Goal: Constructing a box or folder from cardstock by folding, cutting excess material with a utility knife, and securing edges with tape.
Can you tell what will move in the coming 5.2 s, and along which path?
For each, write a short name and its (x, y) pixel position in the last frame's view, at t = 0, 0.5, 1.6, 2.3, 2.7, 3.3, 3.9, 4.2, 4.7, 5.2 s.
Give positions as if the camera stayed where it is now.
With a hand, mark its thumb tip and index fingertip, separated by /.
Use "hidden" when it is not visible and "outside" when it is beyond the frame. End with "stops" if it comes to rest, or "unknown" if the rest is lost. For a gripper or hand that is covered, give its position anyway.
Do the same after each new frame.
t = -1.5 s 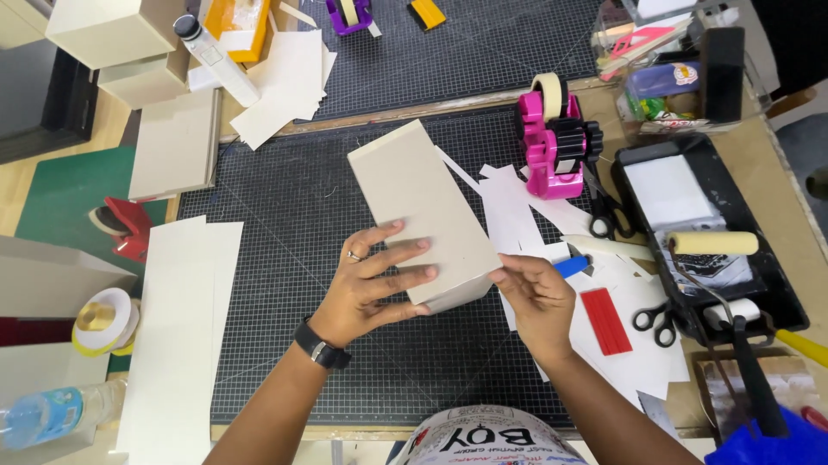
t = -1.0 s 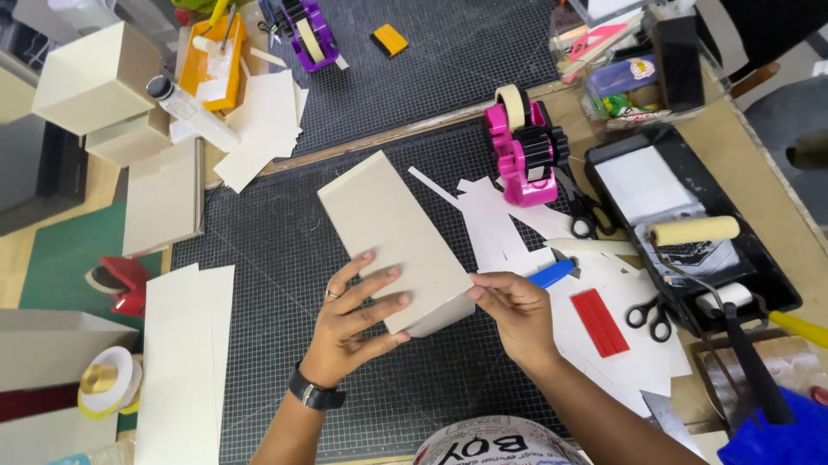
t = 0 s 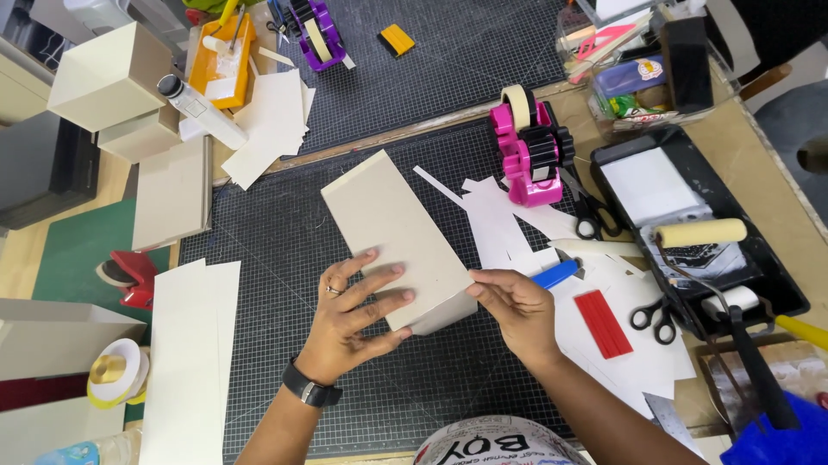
piece of masking tape: (540, 173) (540, 173) (540, 173) (540, 173) (540, 173) (541, 173) (533, 226) (481, 311) (471, 307) (472, 304)
left hand: (411, 331)/(410, 296) (441, 320)/(423, 300) (455, 296)/(451, 285) (445, 302)/(452, 284) (434, 294)/(456, 286) (433, 289)/(454, 281) (429, 283)/(451, 282) (436, 291)/(453, 287) (450, 291)/(450, 286) (462, 296)/(454, 286)
right hand: (475, 294)/(474, 274) (478, 289)/(475, 277) (476, 292)/(475, 269) (477, 290)/(468, 284) (476, 292)/(470, 287) (549, 180)/(554, 173) (545, 228)/(546, 226) (508, 324)/(494, 321) (494, 326)/(478, 318) (493, 325)/(477, 315)

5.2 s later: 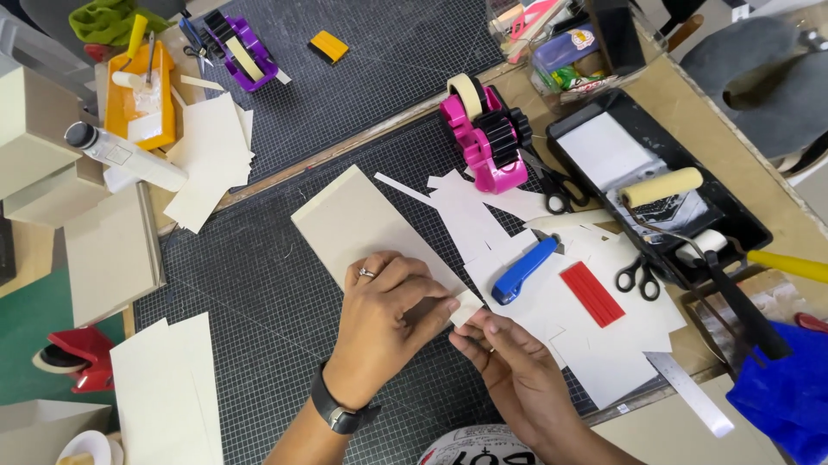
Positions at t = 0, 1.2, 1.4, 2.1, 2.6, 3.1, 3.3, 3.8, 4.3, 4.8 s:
piece of masking tape: (466, 307) (462, 304) (462, 301) (470, 292) (469, 299) (460, 297) (460, 300) (451, 300) (442, 294) (447, 294)
left hand: (458, 306)/(446, 297) (447, 306)/(449, 293) (453, 295)/(446, 294) (468, 304)/(455, 301) (467, 304)/(451, 308) (452, 313)/(451, 295) (460, 319)/(450, 299) (446, 299)/(444, 291) (432, 297)/(438, 287) (407, 302)/(417, 292)
right hand: (492, 325)/(474, 318) (473, 315)/(466, 317) (469, 310)/(464, 315) (472, 304)/(469, 316) (481, 302)/(479, 280) (458, 304)/(459, 303) (459, 308)/(459, 294) (515, 107)/(515, 99) (506, 96)/(513, 104) (524, 99)/(516, 111)

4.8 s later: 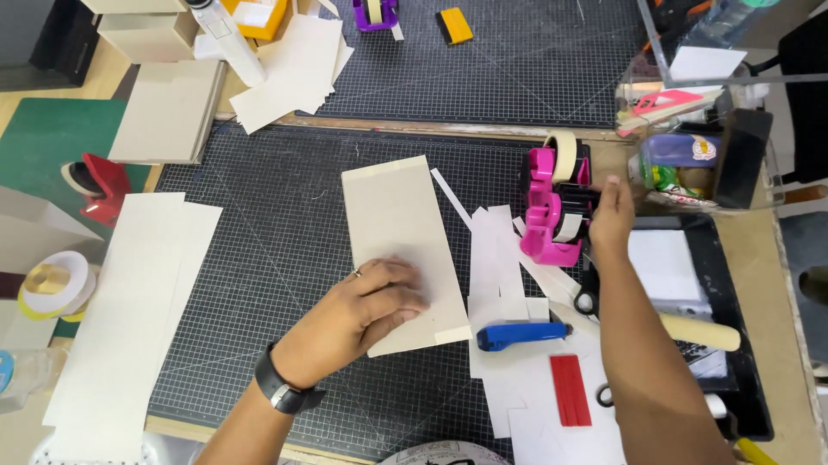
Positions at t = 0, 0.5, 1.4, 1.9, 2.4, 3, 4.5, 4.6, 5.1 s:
grey cardboard box: (405, 254) (403, 254) (372, 270) (365, 284) (369, 285) (369, 291) (375, 286) (380, 283) (377, 280)
piece of masking tape: (453, 335) (456, 334) (430, 341) (426, 348) (432, 349) (432, 354) (438, 348) stops
piece of masking tape: (568, 227) (568, 227) (461, 348) (420, 361) (413, 356) (402, 348) (391, 358) (395, 354) (405, 350)
left hand: (410, 315)/(424, 311) (393, 367)/(405, 322) (370, 371)/(378, 350) (355, 365)/(376, 352) (369, 361)/(379, 349) (370, 350)/(381, 347) (394, 355)/(393, 345) (395, 353)/(394, 345) (393, 373)/(397, 348)
right hand: (614, 177)/(599, 184) (601, 184)/(609, 203) (473, 383)/(466, 376) (424, 402)/(417, 377) (415, 401)/(412, 365) (402, 395)/(401, 362) (395, 363)/(387, 363) stops

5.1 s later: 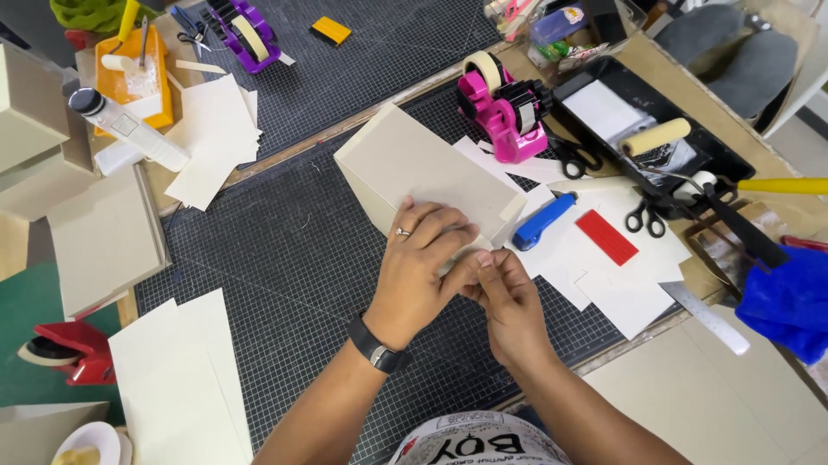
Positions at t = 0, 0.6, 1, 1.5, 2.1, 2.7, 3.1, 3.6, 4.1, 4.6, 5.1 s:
grey cardboard box: (428, 191) (431, 192) (434, 189) (434, 186) (432, 167) (433, 175) (432, 180) (425, 186) (429, 185) stops
piece of masking tape: (480, 245) (483, 249) (470, 254) (467, 254) (470, 251) (473, 248) (471, 252) (465, 263) stops
piece of masking tape: (527, 116) (527, 116) (527, 116) (527, 116) (527, 116) (533, 114) (528, 233) (492, 245) stops
left hand: (490, 253)/(479, 235) (489, 255)/(480, 236) (490, 266)/(478, 233) (491, 249)/(474, 231) (489, 227)/(481, 206) (485, 216)/(482, 203) (481, 214)/(483, 206) (479, 221)/(478, 211) (494, 227)/(483, 214) stops
right hand: (481, 256)/(470, 271) (495, 255)/(506, 250) (479, 244)/(530, 168) (534, 218)/(576, 148) (539, 99)/(544, 103) (535, 111)/(541, 108) (563, 248)/(548, 242) (528, 265)/(502, 254) stops

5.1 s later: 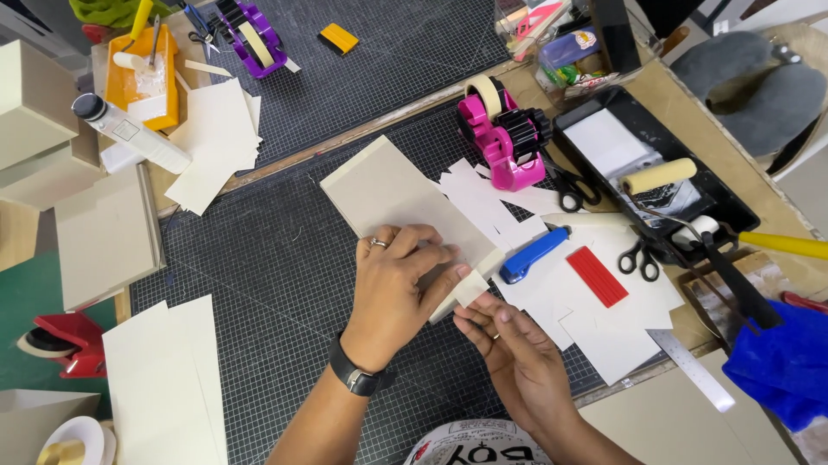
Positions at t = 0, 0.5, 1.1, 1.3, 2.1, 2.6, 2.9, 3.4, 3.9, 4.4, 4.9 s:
red plastic squeegee: (596, 276) (596, 276) (596, 276) (596, 276) (596, 276) (596, 276) (596, 276) (596, 276) (596, 276) (594, 262) (472, 274)
left hand: (466, 269)/(458, 260) (468, 274)/(458, 260) (475, 274)/(456, 260) (451, 286)/(457, 253) (486, 254)/(452, 259) (472, 285)/(458, 258) (472, 284)/(456, 260) (472, 291)/(460, 260) (484, 281)/(464, 257) (475, 300)/(464, 252) (460, 308)/(440, 237)
right hand: (501, 316)/(478, 300) (501, 315)/(476, 298) (501, 314)/(477, 298) (500, 312)/(476, 297) (479, 291)/(470, 297) (477, 292)/(466, 300) (478, 289)/(475, 299) (480, 275)/(491, 242) (547, 273)/(564, 255) (588, 268)/(606, 254) (480, 289)/(487, 247)

